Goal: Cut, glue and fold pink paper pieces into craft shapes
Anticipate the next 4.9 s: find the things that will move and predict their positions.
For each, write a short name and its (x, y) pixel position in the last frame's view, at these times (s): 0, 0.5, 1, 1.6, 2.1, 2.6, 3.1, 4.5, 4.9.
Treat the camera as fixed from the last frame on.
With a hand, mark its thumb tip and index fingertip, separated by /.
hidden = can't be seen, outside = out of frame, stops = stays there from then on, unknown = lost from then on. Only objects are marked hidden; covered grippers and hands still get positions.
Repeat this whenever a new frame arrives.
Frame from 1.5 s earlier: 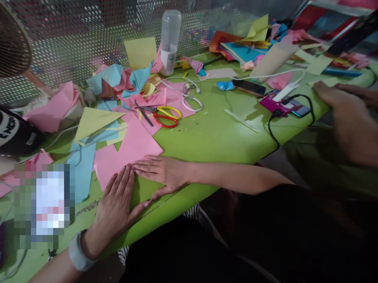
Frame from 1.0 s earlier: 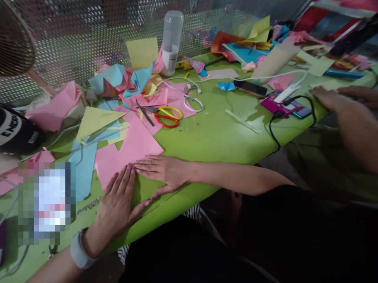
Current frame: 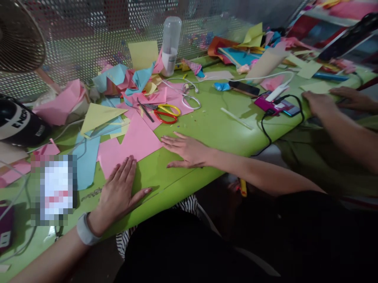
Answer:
left hand: (149, 191)/(137, 159) (145, 193)/(134, 163) (130, 206)/(119, 174) (156, 188)/(142, 156) (138, 205)/(120, 170) (132, 210)/(112, 176) (139, 199)/(124, 165) (145, 190)/(135, 158) (146, 191)/(135, 159)
right hand: (166, 170)/(155, 143) (153, 181)/(141, 155) (153, 182)/(140, 155) (153, 184)/(141, 156) (155, 183)/(140, 156) (164, 174)/(151, 148) (150, 173)/(139, 151) (156, 159)/(148, 151) (158, 116)/(158, 117)

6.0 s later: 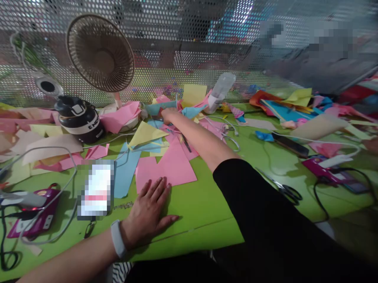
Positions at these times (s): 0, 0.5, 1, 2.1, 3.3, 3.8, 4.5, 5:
orange utility knife: hidden (171, 82) (217, 155) (218, 164) (220, 180) (220, 181) (214, 184) (212, 182)
left hand: (178, 221)/(172, 186) (179, 220)/(171, 185) (178, 217)/(174, 183) (179, 212)/(176, 180) (186, 204)/(187, 173) stops
right hand: (162, 125)/(163, 119) (168, 83)/(166, 82) (206, 149)/(204, 147) (211, 169)/(203, 162) (212, 182)/(204, 172) (211, 184)/(208, 179) (206, 187)/(204, 181) (204, 185)/(202, 178)

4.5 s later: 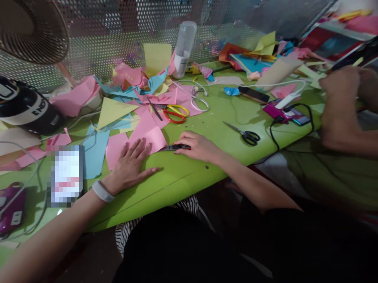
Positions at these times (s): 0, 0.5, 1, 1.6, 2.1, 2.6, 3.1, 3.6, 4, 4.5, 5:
orange utility knife: (182, 147) (180, 146) (182, 144) (176, 148) (170, 150) (170, 148) (168, 151) (166, 152) (164, 152) (166, 152) (185, 144)
left hand: (157, 172)/(154, 144) (158, 170)/(154, 142) (143, 172)/(141, 144) (144, 175)/(141, 147) (144, 176)/(140, 147) unknown
right hand: (175, 152)/(173, 147) (173, 150)/(171, 145) (174, 148)/(171, 143) (168, 153)/(166, 147) (163, 155)/(161, 150) (162, 154)/(160, 149) (161, 156)/(159, 150) (159, 157)/(157, 152) (157, 157)/(155, 153) (160, 157)/(157, 152) (177, 149)/(175, 144)

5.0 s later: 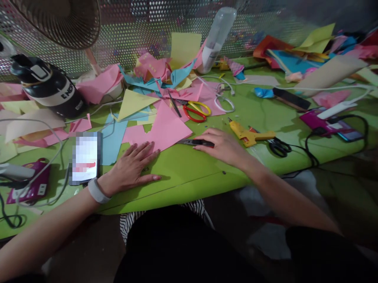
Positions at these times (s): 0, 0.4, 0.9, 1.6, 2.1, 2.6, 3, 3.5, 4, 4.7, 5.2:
folded pink paper piece: (164, 130) (162, 126) (163, 131) (161, 139) (175, 93) (142, 130) stops
orange utility knife: (203, 143) (198, 128) (189, 109) (201, 128) (227, 101) (202, 131) (205, 146) (210, 161) (203, 157) (200, 154) (202, 150)
left hand: (159, 180)/(160, 151) (182, 166)/(169, 148) (175, 176)/(173, 149) (164, 132)/(160, 115) (172, 83)/(157, 86) (138, 121)/(128, 120) (155, 162)/(168, 143) (163, 169)/(168, 141) (162, 149)/(169, 140) (165, 148)/(173, 137) (165, 152)/(172, 138)
right hand: (193, 147)/(192, 141) (191, 132)/(190, 128) (185, 110)/(186, 109) (191, 121)/(189, 124) (235, 92)/(218, 100) (194, 140)/(189, 131) (203, 152)/(194, 140) (211, 162)/(200, 157) (201, 159)/(193, 150) (202, 156)/(196, 149) (199, 151)/(194, 147)

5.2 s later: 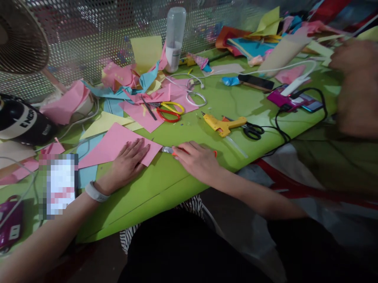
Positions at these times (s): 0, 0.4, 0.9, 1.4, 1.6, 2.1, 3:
orange utility knife: (180, 153) (180, 151) (183, 151) (180, 150) (177, 148) (175, 148) (170, 148)
right hand: (177, 155)/(173, 150) (177, 153)/(172, 151) (179, 152)/(174, 151) (176, 151)/(172, 149) (172, 151)/(168, 149) (171, 150)/(167, 148) (169, 157)/(160, 152)

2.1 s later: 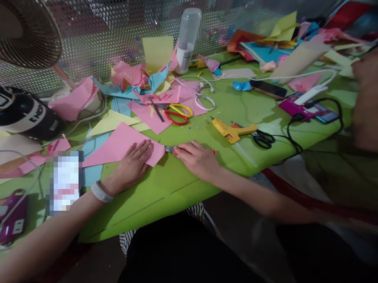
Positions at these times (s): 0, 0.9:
right hand: (178, 153)/(174, 150) (176, 160)/(166, 154)

